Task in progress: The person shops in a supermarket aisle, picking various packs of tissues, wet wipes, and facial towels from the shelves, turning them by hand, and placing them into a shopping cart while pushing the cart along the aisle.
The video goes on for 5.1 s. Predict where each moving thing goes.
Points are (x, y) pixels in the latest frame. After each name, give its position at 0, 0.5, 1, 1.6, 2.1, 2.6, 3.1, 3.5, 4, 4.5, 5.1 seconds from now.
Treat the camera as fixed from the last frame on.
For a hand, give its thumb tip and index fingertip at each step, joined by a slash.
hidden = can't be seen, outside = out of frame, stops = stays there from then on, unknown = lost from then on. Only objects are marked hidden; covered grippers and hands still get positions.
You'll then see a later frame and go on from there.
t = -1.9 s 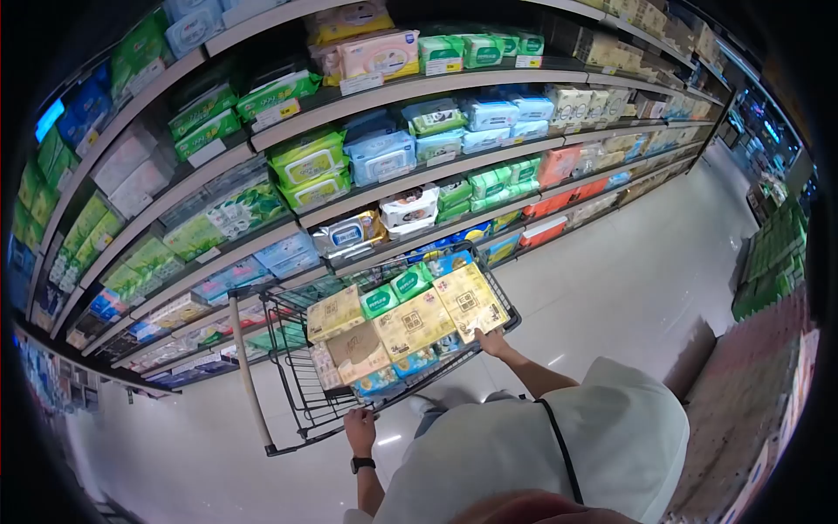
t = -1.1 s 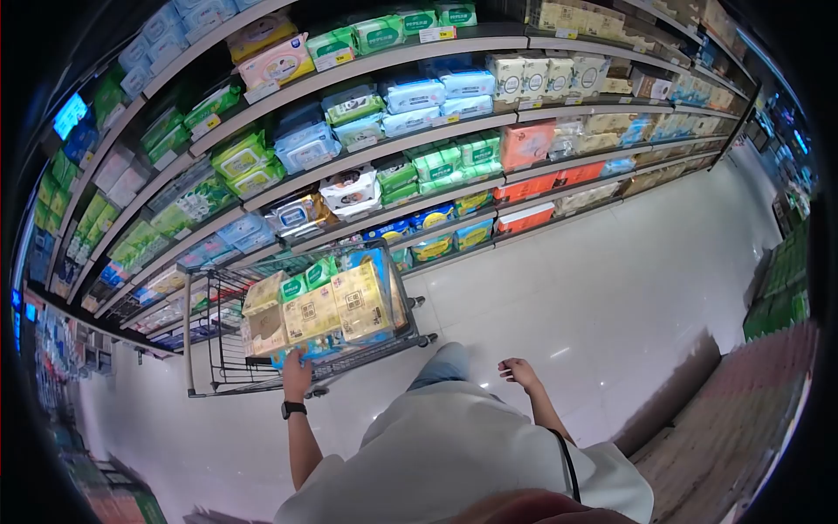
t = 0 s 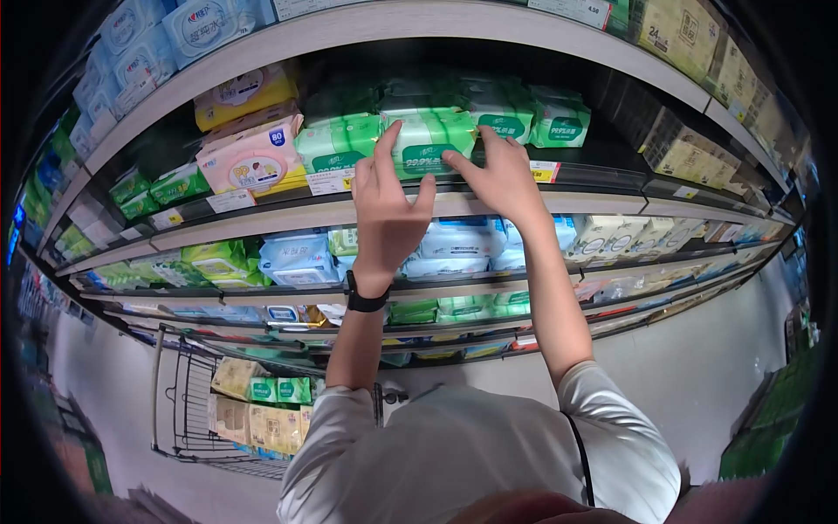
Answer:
small green wet wipes multipack: (429, 141) (470, 164) (534, 414) (441, 513) (383, 491) (329, 387) (320, 391) stops
left hand: (427, 178)/(399, 127) (476, 255)/(419, 208) (491, 474)/(521, 493) (422, 522)/(428, 515) (374, 509)/(369, 500) (300, 401)/(298, 396) (296, 400)/(290, 384) (301, 400)/(294, 383) (300, 350)/(282, 329) (312, 210)/(293, 185) (324, 174)/(301, 157)
right hand: (455, 154)/(481, 138) (494, 207)/(523, 171) (564, 435)/(589, 434) (451, 510)/(449, 505) (383, 491)/(388, 483) (329, 393)/(346, 387) (314, 397)/(338, 387) (416, 419)/(421, 418) (523, 389)/(518, 394) (457, 243)/(458, 225) (375, 160)/(391, 142)

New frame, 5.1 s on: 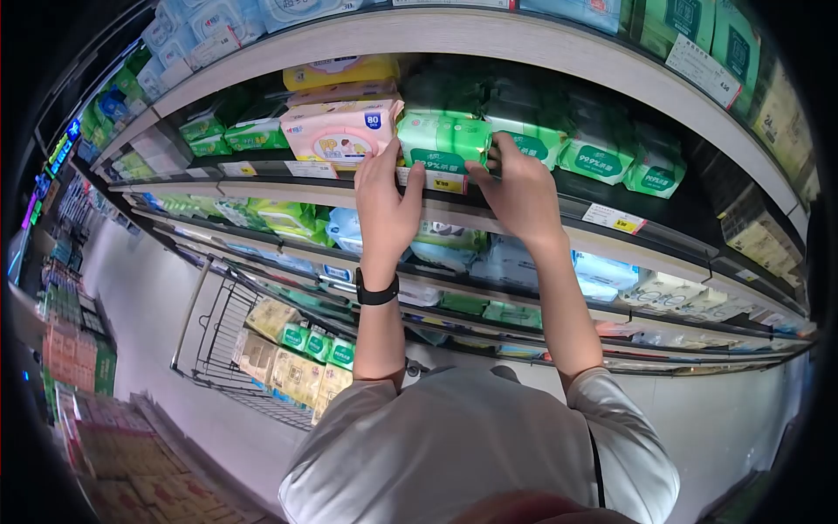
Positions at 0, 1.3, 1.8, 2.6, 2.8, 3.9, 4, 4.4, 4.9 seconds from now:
small green wet wipes multipack: (444, 141) (427, 481) (374, 498) (285, 451) (261, 426) (243, 374) stops
left hand: (417, 168)/(395, 143) (421, 515)/(401, 507) (354, 514)/(346, 502) (264, 455)/(267, 446) (239, 429)/(243, 422) (226, 387)/(227, 381) stops
right hand: (473, 166)/(494, 151) (439, 489)/(424, 472) (382, 506)/(377, 488) (281, 454)/(292, 450) (255, 428)/(267, 427) (241, 378)/(252, 378) (240, 376)/(251, 376) (240, 385)/(253, 385) (246, 389)/(257, 383)

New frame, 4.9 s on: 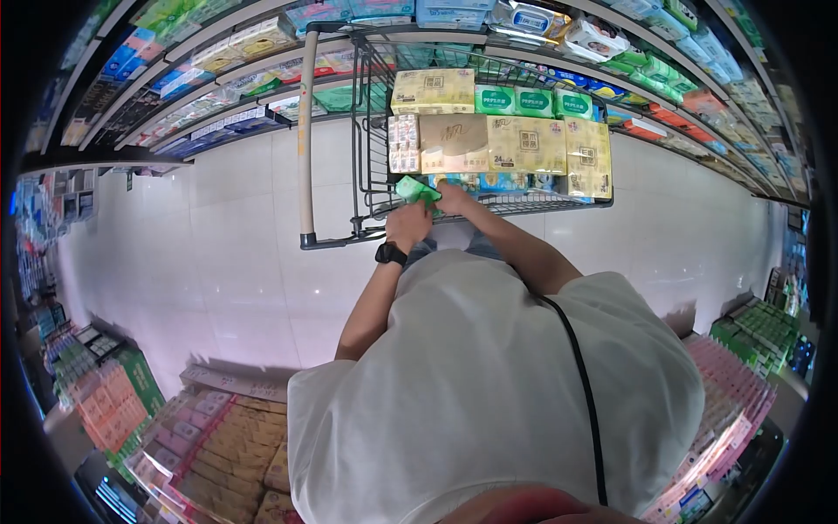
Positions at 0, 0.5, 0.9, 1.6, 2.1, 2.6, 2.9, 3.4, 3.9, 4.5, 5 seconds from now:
metal shopping cart: (461, 139) (461, 139) (461, 139) (470, 138) (435, 136) stops
small green wet wipes multipack: (418, 191) (417, 192) (419, 195) (388, 191) stops
pink and yellow baby wipes pack: hidden hidden hidden hidden hidden hidden hidden (783, 111) (785, 198) (696, 294) (593, 229)
left hand: (428, 212)/(420, 212) (429, 213)/(423, 212) (429, 212)/(420, 212) (500, 188)/(499, 185) (648, 121)/(649, 118) unknown
right hand: (431, 207)/(439, 192) (435, 205)/(437, 197) (459, 197)/(465, 192) (594, 205)/(592, 195) (681, 204)/(673, 201) unknown

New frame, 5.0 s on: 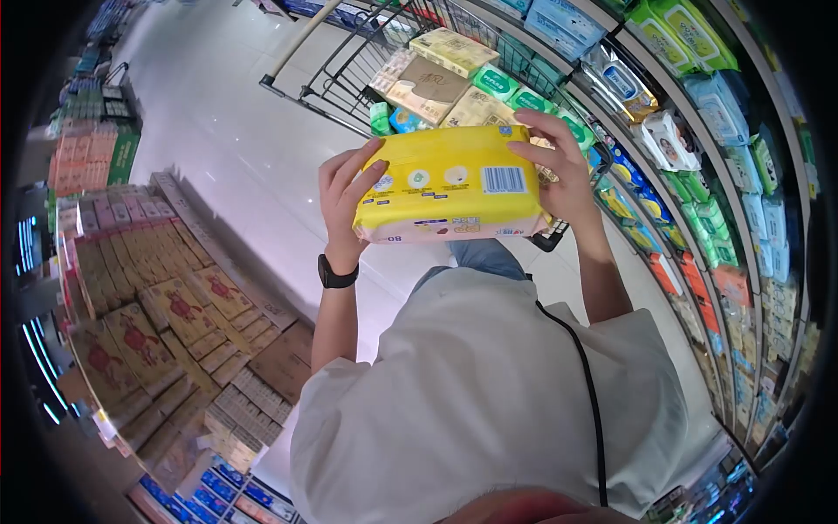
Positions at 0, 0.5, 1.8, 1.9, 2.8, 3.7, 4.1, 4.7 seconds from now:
pink and yellow baby wipes pack: (448, 183) (486, 125) (388, 111) (389, 115) (400, 124) stops
left hand: (397, 185)/(387, 161) (454, 133)/(457, 115) (371, 93)/(381, 92) (372, 99)/(380, 98) (373, 124)/(387, 100) (380, 108)/(381, 101) (384, 105)/(388, 97) (385, 117)/(388, 102)
right hand: (507, 177)/(508, 145) (501, 119)/(517, 72) (404, 107)/(416, 114) (404, 109)/(414, 117) (406, 147)/(432, 128) (418, 130)/(443, 128) (433, 116)/(444, 133) (430, 132)/(440, 145)

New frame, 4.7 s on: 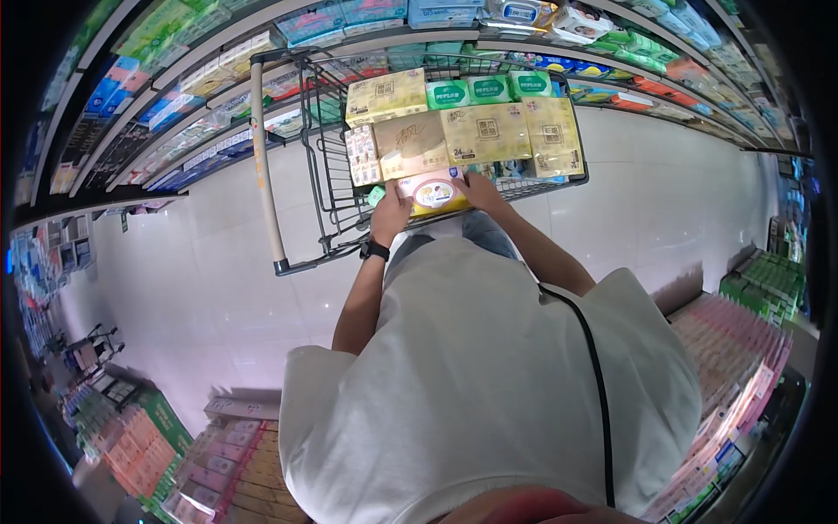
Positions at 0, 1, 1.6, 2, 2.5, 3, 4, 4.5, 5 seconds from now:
metal shopping cart: (422, 144) (453, 141) (454, 147) (434, 143) (420, 141) (417, 147) (367, 149) stops
pink and yellow baby wipes pack: (432, 194) (394, 196) stops
left hand: (410, 200)/(397, 186) (426, 188)/(416, 190) (546, 194)/(535, 185) (530, 198)/(522, 186) (515, 211)/(509, 202) (517, 184)/(515, 185) outside unknown
right hand: (452, 179)/(462, 181) (614, 202)/(606, 191) (586, 230)/(580, 229) (599, 237)/(594, 237) (604, 232)/(599, 233) (605, 207)/(600, 209) unknown

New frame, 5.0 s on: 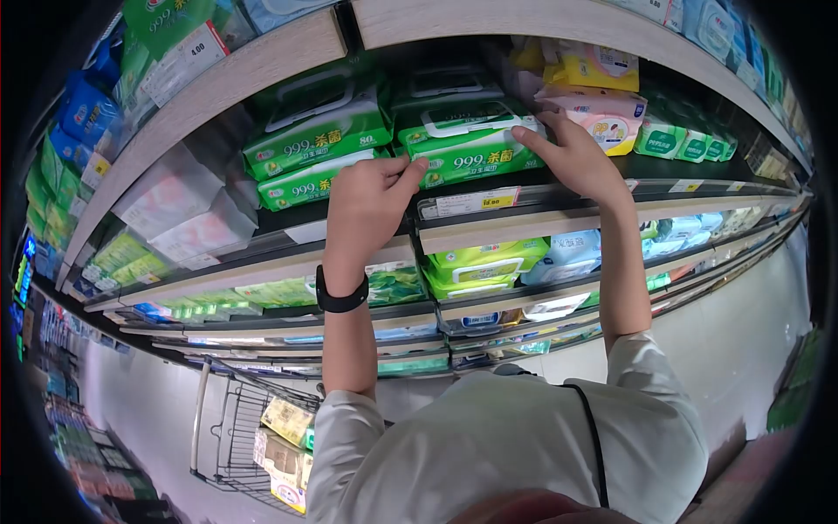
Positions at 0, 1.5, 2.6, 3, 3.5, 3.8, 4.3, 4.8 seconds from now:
large green wipes pack with white lid: (471, 147) (601, 454) outside outside outside outside (519, 170) (497, 156)
left hand: (425, 164)/(413, 174) (552, 482)/(546, 463) outside outside outside outside/(378, 513) (471, 171)/(419, 155) (411, 153)/(386, 158)
right hand: (518, 132)/(539, 122) (641, 437)/(637, 402) outside outside outside (499, 523)/(529, 457) (547, 193)/(555, 157) (534, 131)/(546, 124)

